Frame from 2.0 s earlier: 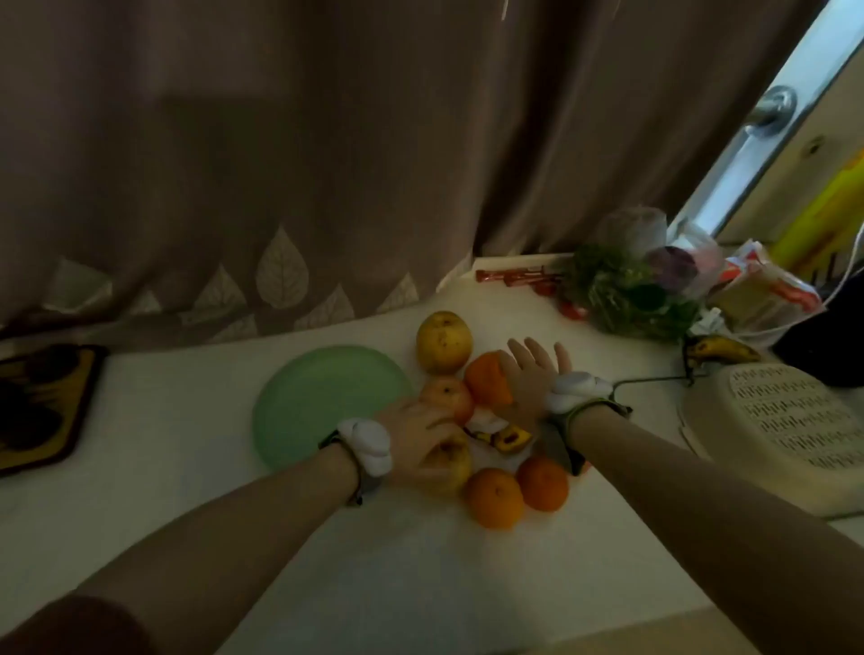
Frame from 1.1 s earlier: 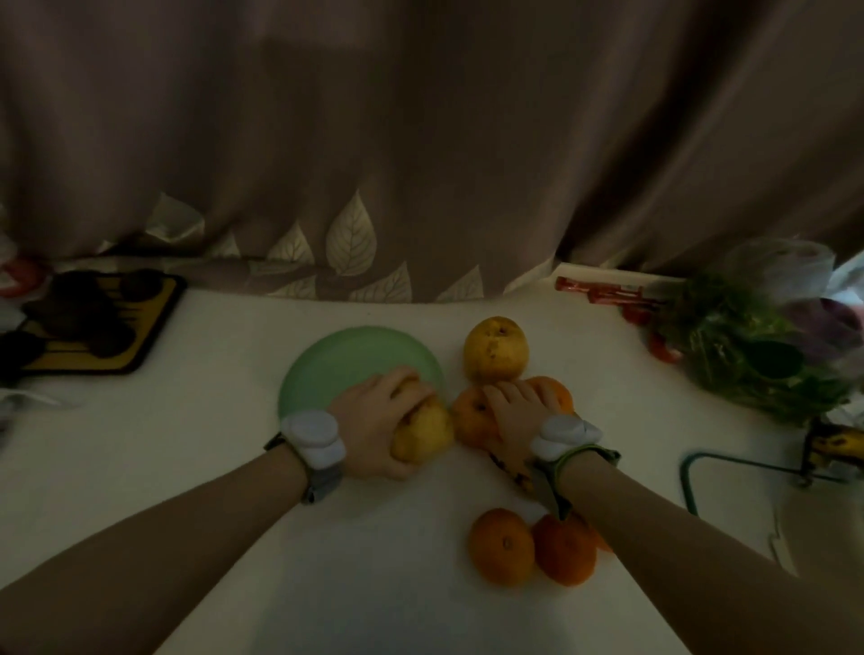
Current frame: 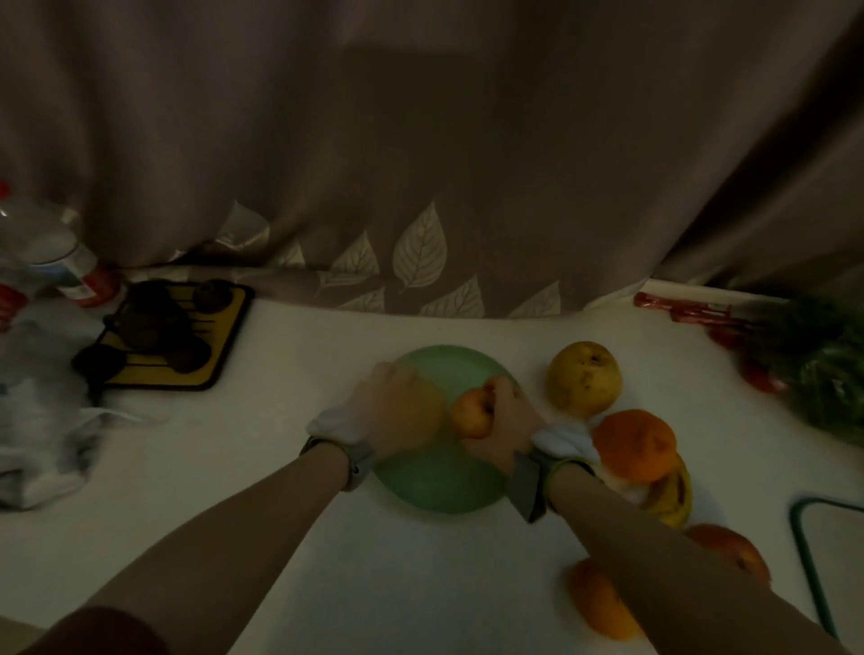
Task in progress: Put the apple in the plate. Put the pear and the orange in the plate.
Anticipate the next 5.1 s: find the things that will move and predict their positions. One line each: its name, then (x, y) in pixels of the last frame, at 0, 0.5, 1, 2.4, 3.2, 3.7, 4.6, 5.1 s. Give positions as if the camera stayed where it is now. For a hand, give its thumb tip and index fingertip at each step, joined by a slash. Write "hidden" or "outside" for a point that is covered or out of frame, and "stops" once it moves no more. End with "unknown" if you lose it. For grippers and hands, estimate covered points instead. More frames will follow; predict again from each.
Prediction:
smaller yellow pear: (416, 411) (409, 399) (415, 393) stops
larger yellow pear: (583, 380) (583, 380) (583, 380) (578, 367) (464, 334) (403, 440) (416, 457) (412, 447)
red-yellow apple: (477, 413) (462, 403) (465, 410) hidden (470, 408) stops
large knobbed orange: (635, 446) (635, 446) (635, 446) (619, 429) (555, 406) (503, 445) (500, 414) (493, 449)
left hand: (442, 439)/(413, 369) (424, 428)/(410, 361) (423, 425)/(420, 370) (594, 404)/(584, 326) (486, 370)/(462, 287) (422, 488)/(407, 387) (436, 504)/(429, 410) (409, 491)/(427, 406)
right hand: (459, 439)/(485, 384) (438, 422)/(478, 373) (450, 439)/(493, 383) (597, 439)/(635, 392) (537, 406)/(567, 374) (482, 453)/(512, 405) (479, 415)/(513, 372) (471, 464)/(498, 410)

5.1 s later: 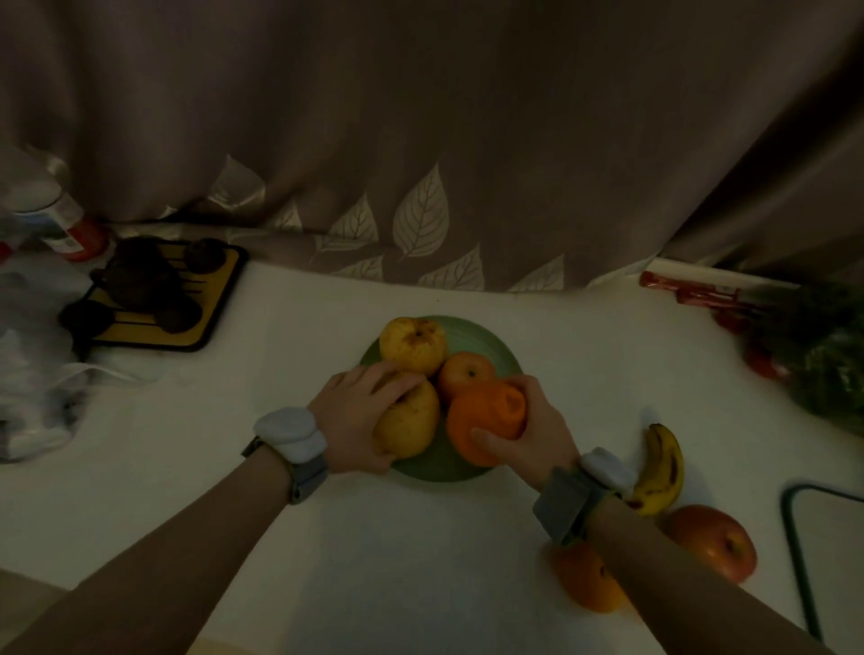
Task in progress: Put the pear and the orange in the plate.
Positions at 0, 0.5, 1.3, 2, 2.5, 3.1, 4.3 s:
smaller yellow pear: (413, 346) (420, 344) (423, 352) (423, 352) (423, 352) (423, 361) (443, 373)
larger yellow pear: (404, 416) (401, 423) (401, 423) (401, 423) (375, 413) (380, 402) (386, 402)
red-yellow apple: (466, 375) (466, 375) (466, 375) (486, 417) (473, 464) (473, 464) (474, 456)
large knobbed orange: (486, 421) (464, 437) (459, 447) (446, 464) (393, 484) stops
left hand: (399, 460)/(421, 376) (450, 378)/(448, 340) (465, 438)/(450, 413) (442, 489)/(445, 426) (399, 371)/(375, 342) (409, 402)/(385, 355) (423, 388)/(391, 348)
right hand: (463, 435)/(493, 382) (438, 457)/(478, 396) (495, 368)/(497, 353) (488, 452)/(468, 386) (441, 399)/(468, 372) (423, 399)/(425, 330) (453, 468)/(469, 408)

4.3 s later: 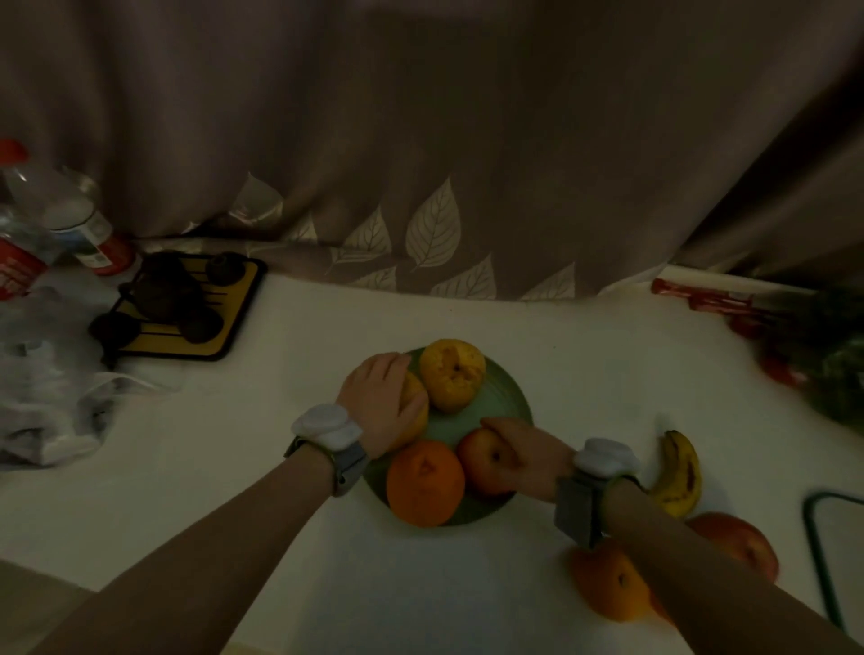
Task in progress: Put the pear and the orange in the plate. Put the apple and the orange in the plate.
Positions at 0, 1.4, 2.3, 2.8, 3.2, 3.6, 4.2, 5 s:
red-yellow apple: (489, 461) hidden (474, 485) (474, 485) (488, 499) (474, 515) (459, 521) (467, 535)
red apple: (736, 547) (736, 547) (736, 547) (725, 543) (684, 484) (519, 450) (503, 475) (508, 484)
round orange: (612, 581) (612, 581) (564, 562) stops
left hand: (438, 393)/(406, 355) (532, 516)/(541, 489) (551, 555)/(550, 498) (520, 543)/(519, 507) (454, 589)/(465, 491) (448, 567)/(468, 480) (472, 538)/(476, 448) (482, 537)/(489, 438)
right hand: (469, 473)/(482, 414) (557, 610)/(585, 504) (546, 597)/(567, 497) (685, 534)/(715, 498) (650, 461)/(668, 426) (490, 455)/(508, 402) (487, 496)/(491, 429) (488, 477)/(503, 410)

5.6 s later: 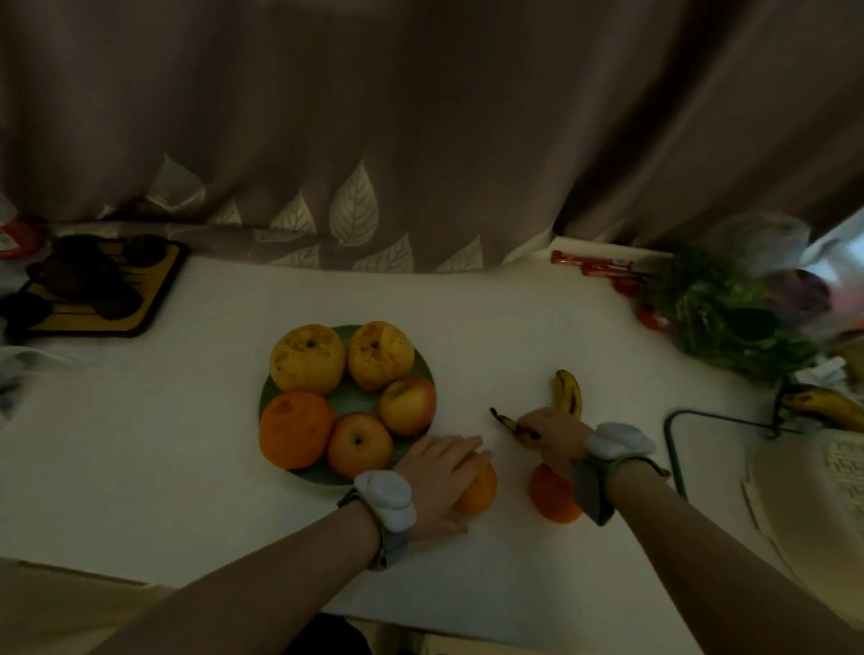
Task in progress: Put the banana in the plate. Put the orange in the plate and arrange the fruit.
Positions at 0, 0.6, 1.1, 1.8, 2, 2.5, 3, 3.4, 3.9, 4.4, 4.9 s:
round orange: (470, 486) (422, 432) (351, 388) stops
small dark orange: (555, 493) (555, 493) (555, 493) (555, 493) (555, 493) (555, 493) (555, 493) (555, 493) (554, 491) (404, 453) (265, 322)
spotted banana: (562, 413) (558, 409) (466, 350) (409, 360) (382, 377) (369, 389) (371, 391) (386, 383) (386, 383) (386, 383) (357, 392)
left hand: (469, 516)/(490, 440) (445, 462)/(432, 385) (375, 409)/(349, 358) (381, 415)/(378, 368) (371, 420)/(362, 396) (368, 442)/(366, 402) (363, 438)/(370, 404) (414, 449)/(426, 419) (458, 469)/(469, 453) (421, 480)/(435, 400) (328, 354)/(312, 305)
right hand: (535, 436)/(517, 419) (534, 435)/(520, 425) (473, 378)/(471, 343) (454, 332)/(431, 318) (417, 342)/(402, 336) (370, 355)/(375, 336) (381, 365)/(386, 340) (484, 422)/(490, 390) (527, 511)/(532, 442) (398, 443)/(417, 380) (374, 353)/(362, 359)

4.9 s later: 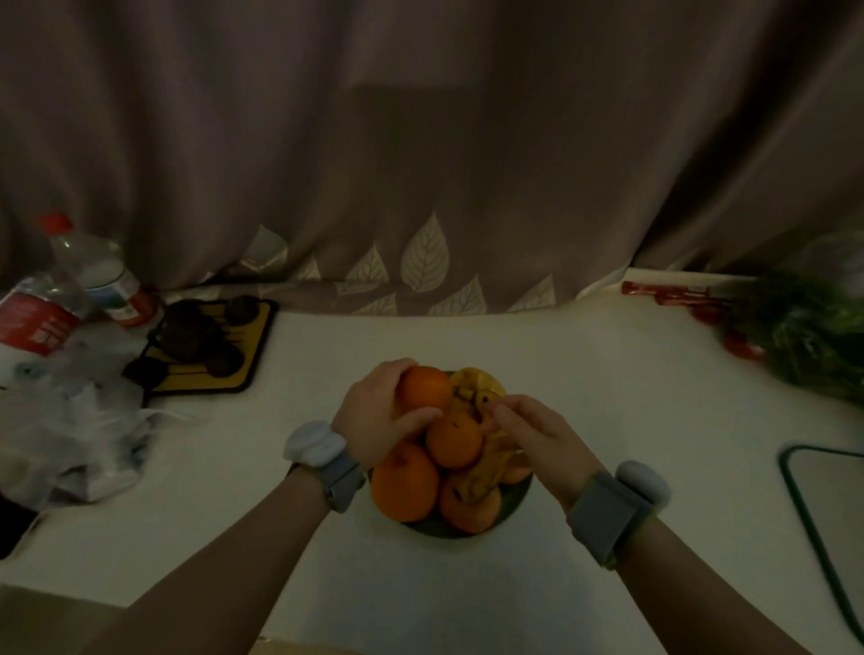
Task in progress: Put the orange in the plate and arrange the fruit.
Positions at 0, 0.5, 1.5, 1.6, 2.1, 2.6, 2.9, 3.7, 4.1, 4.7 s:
round orange: (454, 440) (454, 440) (454, 440) (454, 440) (447, 440) (485, 402) (492, 403) (424, 412) (415, 418) (406, 405)
small dark orange: (424, 392) (379, 366) (403, 349) (398, 353) (377, 360) (357, 376) (422, 414) (401, 408) (389, 404) (421, 401)
spotted banana: (491, 450) (480, 442) (473, 437) (472, 437) (460, 439) (443, 441) stops
left hand: (448, 409)/(420, 359) (435, 408)/(416, 373) (462, 404)/(467, 359) (450, 400)/(451, 354) (438, 412)/(441, 365) (430, 430)/(430, 378) (460, 447)/(469, 397) (414, 430)/(413, 379) (419, 450)/(415, 377) (425, 429)/(412, 365)
right hand: (493, 406)/(481, 412) (490, 408)/(490, 402) (475, 409)/(477, 384) (477, 415)/(480, 382) (439, 470)/(456, 421) (465, 413)/(491, 379) (479, 405)/(498, 380) (403, 437)/(421, 364) (420, 451)/(450, 372) (453, 439)/(472, 391)

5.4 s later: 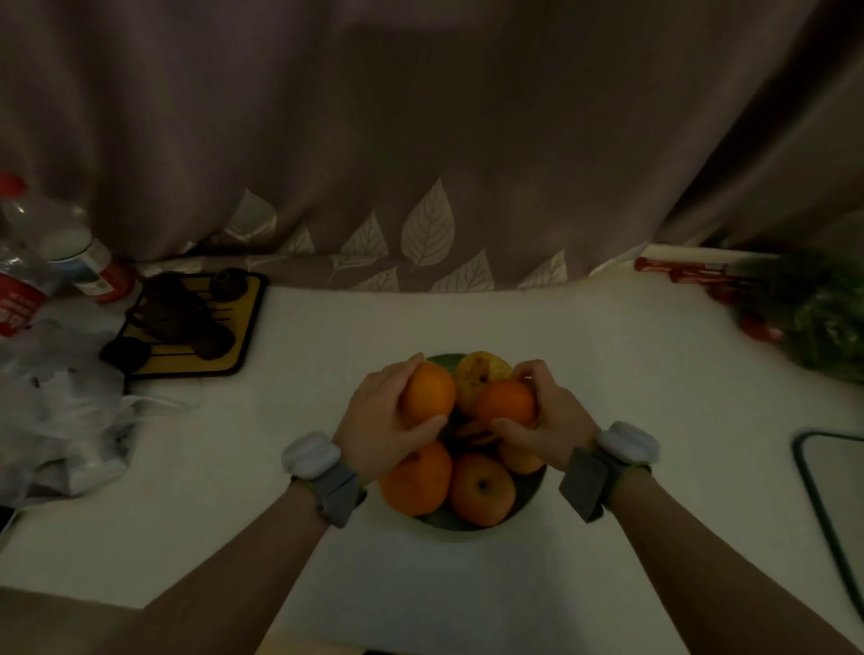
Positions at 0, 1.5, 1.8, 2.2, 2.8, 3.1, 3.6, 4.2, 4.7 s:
round orange: (425, 393) (368, 403) (409, 387) (455, 369) (401, 358) (477, 445) (471, 428) stops
small dark orange: (505, 405) (423, 415) (464, 401) (491, 391) (538, 339) (557, 341) (535, 363) (476, 373) (437, 388)
spotted banana: (475, 432) (502, 364) (506, 370) (529, 402) (582, 370) (596, 371) (575, 384) (541, 358) (522, 380)
left hand: (448, 415)/(421, 348) (339, 387)/(413, 381) (387, 359)/(457, 368) (444, 337)/(465, 349) (397, 323)/(431, 342) (510, 483)/(495, 410) (501, 438)/(474, 349) (502, 399)/(474, 321) (466, 410)/(438, 346)
right hand: (489, 414)/(509, 371) (496, 392)/(512, 367) (476, 372)/(480, 374) (511, 384)/(465, 373) (573, 351)/(519, 332) (569, 340)/(554, 341) (542, 361)/(534, 351) (500, 343)/(522, 340) (522, 384)/(509, 356)

